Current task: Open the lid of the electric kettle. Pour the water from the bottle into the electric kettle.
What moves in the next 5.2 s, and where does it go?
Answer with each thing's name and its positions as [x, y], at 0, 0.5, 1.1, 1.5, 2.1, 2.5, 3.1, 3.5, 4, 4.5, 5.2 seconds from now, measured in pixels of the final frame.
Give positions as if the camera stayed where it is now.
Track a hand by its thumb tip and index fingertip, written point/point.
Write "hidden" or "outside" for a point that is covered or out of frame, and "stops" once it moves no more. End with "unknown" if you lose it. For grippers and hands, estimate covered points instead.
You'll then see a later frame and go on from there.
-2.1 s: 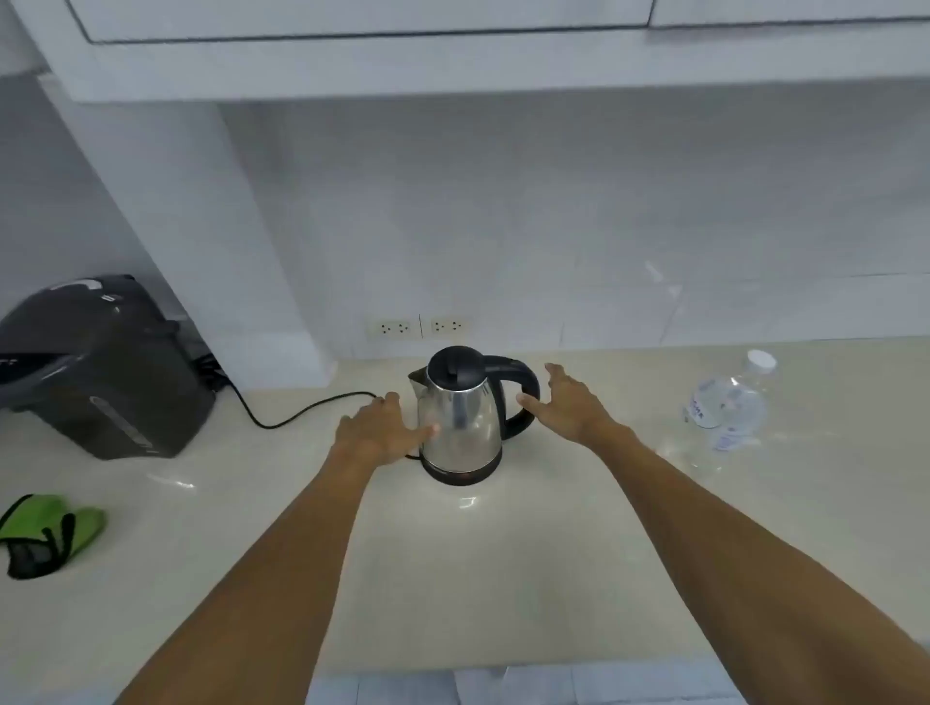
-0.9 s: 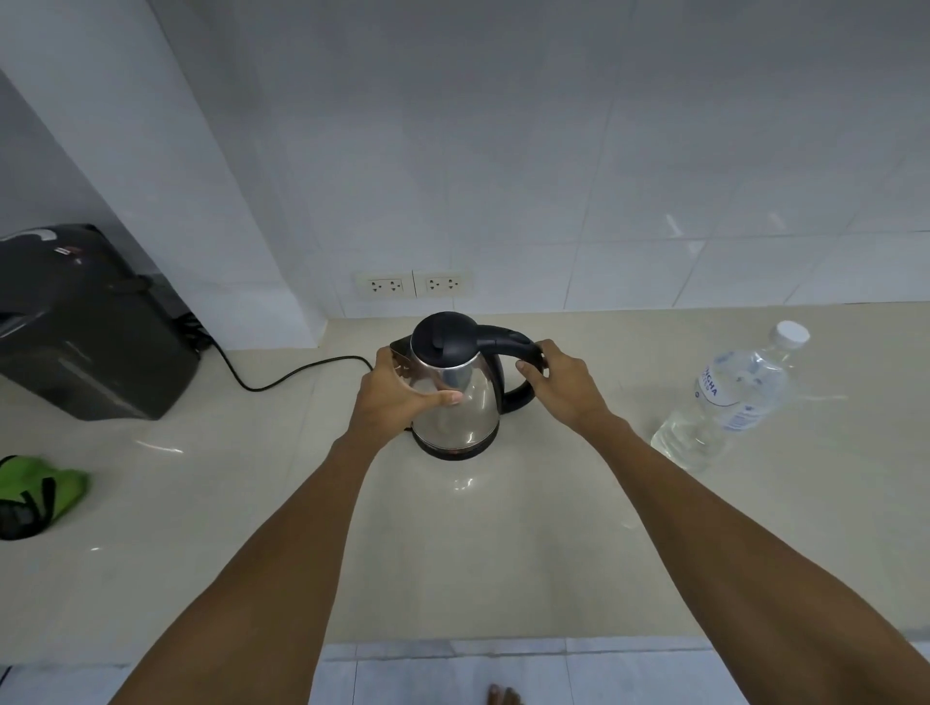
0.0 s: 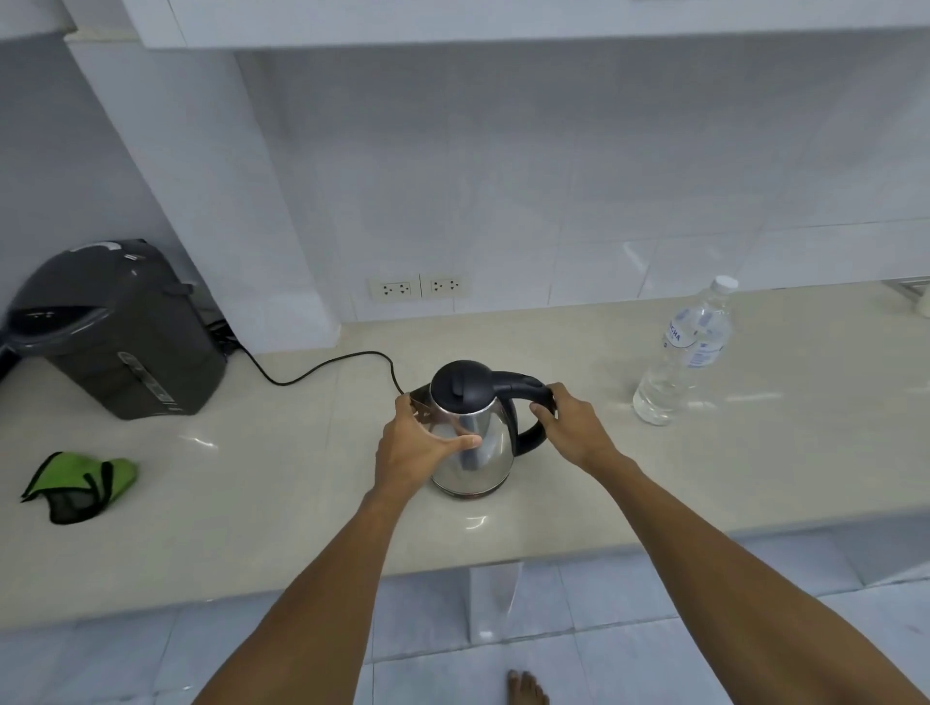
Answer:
left hand: [483, 440]/[426, 399] [485, 441]/[427, 404] [486, 439]/[425, 406] [484, 439]/[424, 406] [485, 439]/[426, 408] [483, 440]/[425, 408] [483, 442]/[426, 407] [484, 442]/[428, 409] [485, 442]/[430, 410] [483, 444]/[428, 409] [521, 495]/[467, 478]
right hand: [538, 404]/[544, 400] [538, 409]/[544, 406] [446, 378]/[471, 362] [461, 383]/[471, 365] [459, 380]/[467, 365] [477, 361]/[475, 354] [508, 353]/[503, 343] [530, 356]/[518, 350] [549, 373]/[534, 364] [556, 379]/[544, 372] [619, 400]/[612, 384]

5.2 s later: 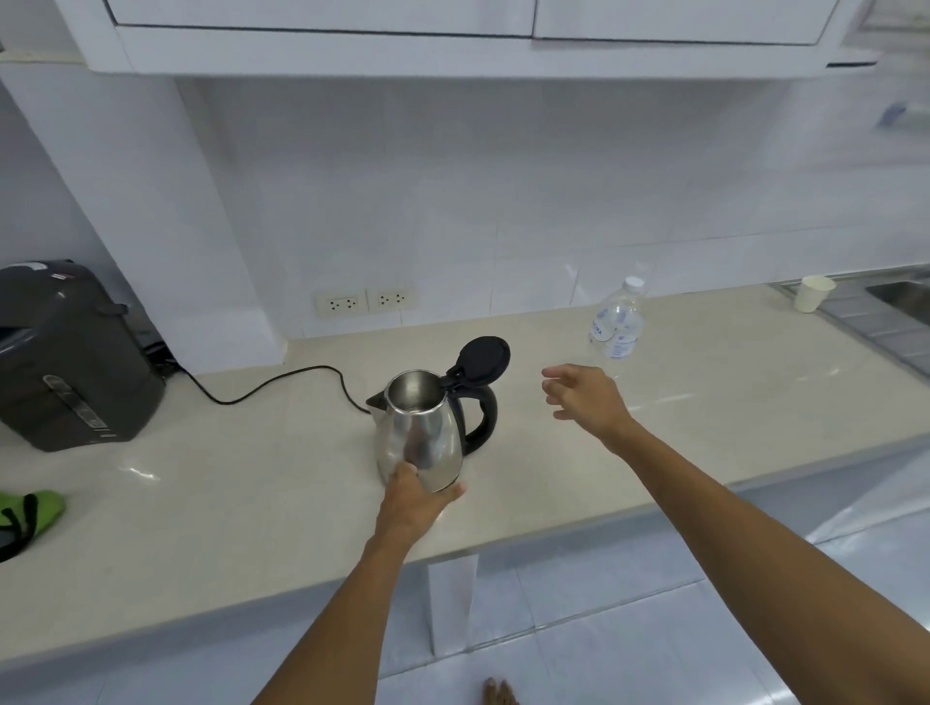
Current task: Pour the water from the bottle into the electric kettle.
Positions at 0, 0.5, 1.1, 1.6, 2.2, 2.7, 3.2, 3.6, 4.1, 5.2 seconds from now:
clear plastic water bottle: [613, 336] [613, 336] [619, 340] [617, 338] [621, 328] [596, 381] [469, 426] [358, 431] [312, 442] [300, 435]
white bottle cap: [634, 283] [634, 283] [634, 280] [634, 278] hidden hidden [517, 301] [453, 312] [457, 342] [471, 364]
left hand: [470, 480]/[421, 473] [578, 424]/[524, 403] [646, 358]/[590, 338] [638, 358]/[601, 334] [634, 351]/[608, 319] [613, 403]/[586, 362] [496, 445]/[468, 383] [382, 460]/[352, 413] [333, 471]/[301, 410] [320, 463]/[301, 397]
right hand: [551, 385]/[545, 373] [636, 350]/[629, 343] [633, 267]/[644, 272] [623, 272]/[639, 274] [647, 246]/[655, 253] [615, 261]/[657, 282] [506, 306]/[513, 308] [454, 322]/[442, 311] [456, 349]/[447, 340] [471, 372]/[460, 359]

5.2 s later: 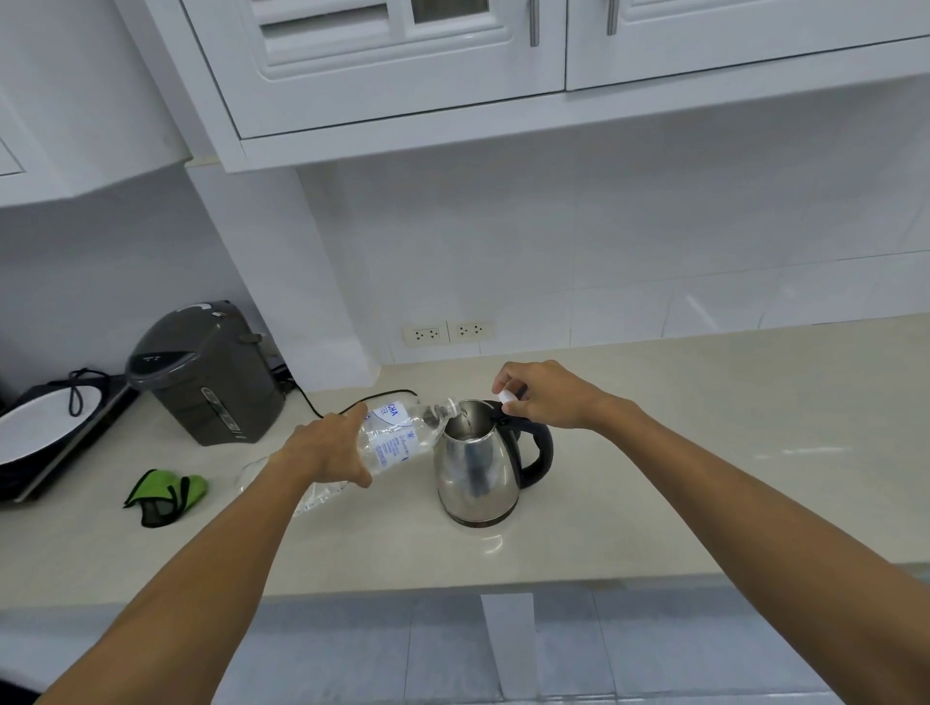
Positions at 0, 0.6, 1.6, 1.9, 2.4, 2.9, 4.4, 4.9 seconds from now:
clear plastic water bottle: [353, 452] [352, 452] [350, 457] [349, 457] [350, 459] [356, 462] [450, 460] [451, 464]
white bottle cap: [507, 398] [510, 403] [507, 402] [506, 404] [507, 407] [506, 403] [499, 349] [511, 355]
left hand: [369, 479]/[361, 418] [368, 480]/[360, 419] [365, 485]/[359, 425] [364, 486]/[356, 424] [366, 489]/[358, 428] [372, 492]/[362, 433] [468, 490]/[461, 428] [469, 497]/[469, 428]
right hand: [507, 406]/[498, 393] [511, 411]/[502, 399] [508, 412]/[498, 399] [508, 415]/[499, 403] [508, 415]/[499, 403] [514, 412]/[500, 399] [507, 353]/[494, 344] [524, 368]/[503, 350]

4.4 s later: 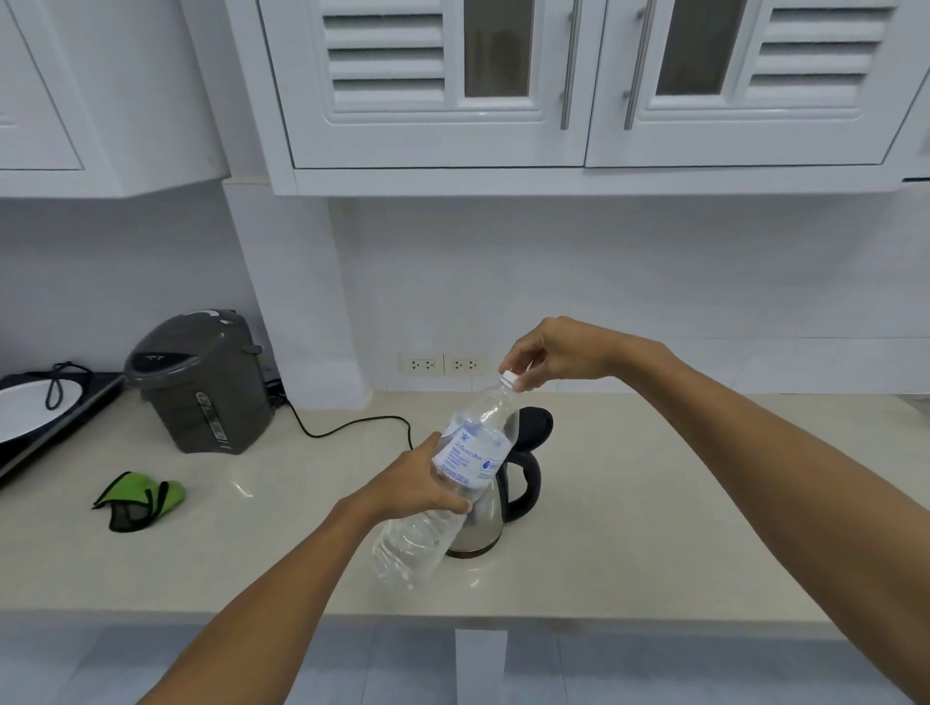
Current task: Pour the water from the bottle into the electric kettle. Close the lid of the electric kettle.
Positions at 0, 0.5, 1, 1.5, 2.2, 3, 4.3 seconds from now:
clear plastic water bottle: [449, 483] [450, 486] [463, 485] [553, 493] [661, 435] [653, 440] [653, 440]
white bottle cap: [510, 379] [521, 386] [557, 391] [593, 395] [673, 384] stops
left hand: [467, 510]/[463, 452] [468, 517]/[471, 452] [483, 511]/[473, 458] [582, 529]/[549, 473] [692, 466]/[647, 434] [672, 484]/[622, 443] [455, 490]/[425, 433]
right hand: [516, 384]/[504, 375] [532, 399]/[514, 381] [509, 369]/[548, 383] [564, 419]/[587, 415] [663, 408]/[671, 390] [663, 412]/[686, 380] [520, 443]/[536, 402]

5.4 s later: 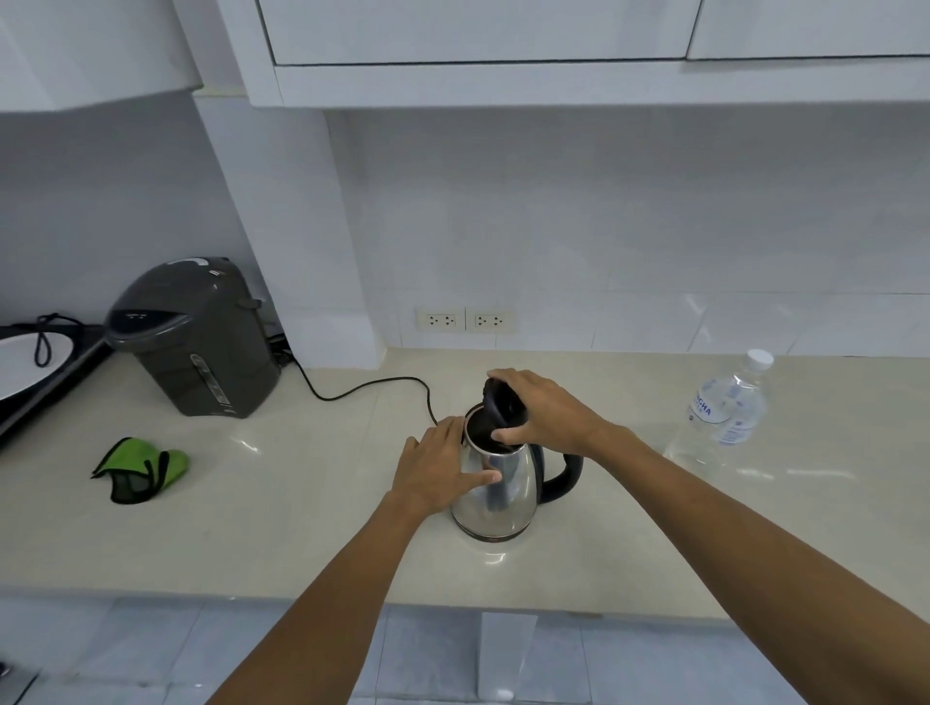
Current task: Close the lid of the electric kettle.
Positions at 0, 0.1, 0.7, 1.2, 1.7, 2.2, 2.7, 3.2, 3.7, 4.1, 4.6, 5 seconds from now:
steel electric kettle with black lid and handle: [496, 475] [496, 476] [493, 476] [493, 475] [497, 471] [498, 469] [500, 456] [509, 388] stops
left hand: [499, 470]/[467, 420] [500, 470]/[468, 421] [500, 472]/[456, 418] [500, 470]/[456, 417] [499, 469]/[462, 422] [498, 477]/[457, 424] [502, 457]/[473, 419] [509, 384]/[486, 354] [509, 380]/[486, 351] [504, 383]/[480, 353] [504, 383]/[473, 357] [504, 383]/[470, 359]
right hand: [494, 435]/[492, 373] [488, 443]/[485, 380] [479, 466]/[486, 399] [475, 454]/[486, 403] [505, 412]/[523, 384] [574, 436]/[568, 449] [575, 421]/[567, 434] [581, 352]/[572, 367] [572, 353]/[565, 367] [567, 356]/[561, 372] [554, 344]/[551, 356] [557, 347]/[552, 359]

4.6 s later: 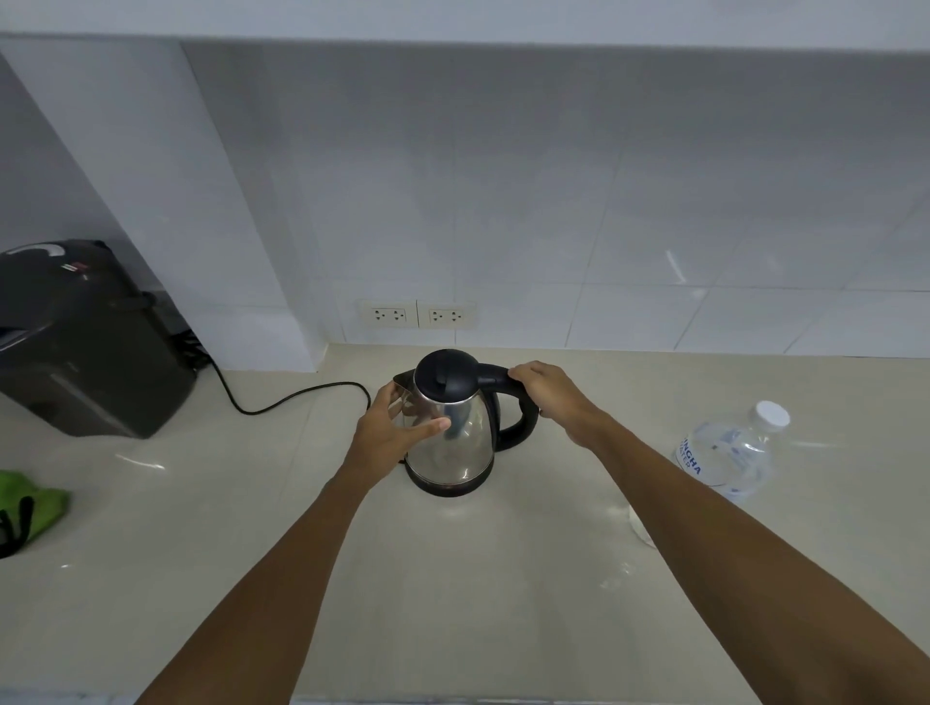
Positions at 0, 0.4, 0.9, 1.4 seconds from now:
right hand: [513, 370]/[509, 382] [516, 373]/[511, 384] [504, 377]/[511, 388] [517, 367]/[534, 378]

